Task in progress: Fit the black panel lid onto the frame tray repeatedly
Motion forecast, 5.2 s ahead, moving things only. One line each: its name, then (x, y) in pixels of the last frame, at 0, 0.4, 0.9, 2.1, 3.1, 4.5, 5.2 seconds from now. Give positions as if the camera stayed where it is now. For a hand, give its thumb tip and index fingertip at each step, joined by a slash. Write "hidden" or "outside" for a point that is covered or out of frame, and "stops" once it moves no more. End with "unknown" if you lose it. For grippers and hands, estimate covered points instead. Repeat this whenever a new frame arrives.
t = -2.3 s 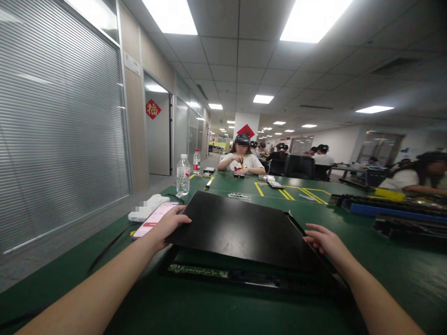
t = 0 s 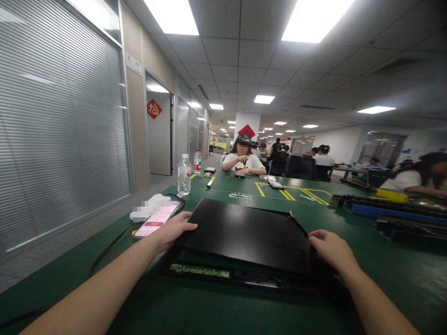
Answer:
left hand: (201, 225)/(199, 216) (201, 225)/(198, 216) (201, 226)/(199, 217) (199, 227)/(198, 217) (201, 221)/(198, 214) (197, 234)/(195, 228) (197, 249)/(205, 231)

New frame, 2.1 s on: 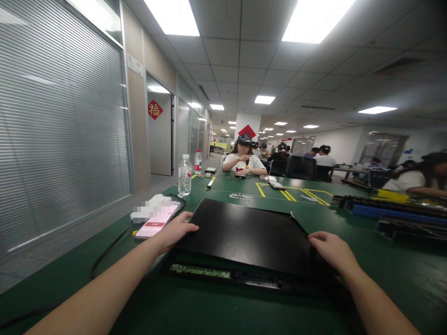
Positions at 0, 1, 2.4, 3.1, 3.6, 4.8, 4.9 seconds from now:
left hand: (200, 227)/(199, 218) (202, 221)/(199, 215) (198, 235)/(196, 228) (198, 249)/(206, 232) (187, 265)/(205, 236) (193, 251)/(205, 235) (194, 240)/(201, 231)
right hand: (313, 239)/(309, 241) (314, 241)/(310, 241) (314, 241)/(310, 242) (312, 240)/(307, 241) (302, 245)/(296, 240) (304, 242)/(298, 238) (309, 241)/(303, 237)

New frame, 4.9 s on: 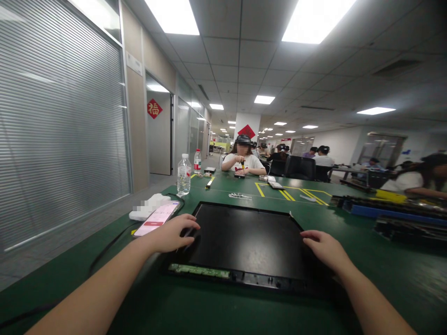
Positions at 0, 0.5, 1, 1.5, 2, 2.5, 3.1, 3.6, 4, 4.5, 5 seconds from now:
left hand: (193, 239)/(200, 231) (188, 232)/(194, 229) (185, 232)/(195, 228) (183, 233)/(195, 226) (184, 232)/(195, 226) (185, 231)/(194, 225) (183, 231)/(197, 217) (190, 226)/(196, 209) (190, 221)/(193, 208) (198, 220)/(197, 210) (198, 221)/(199, 223)
right hand: (307, 240)/(301, 236) (318, 251)/(306, 244) stops

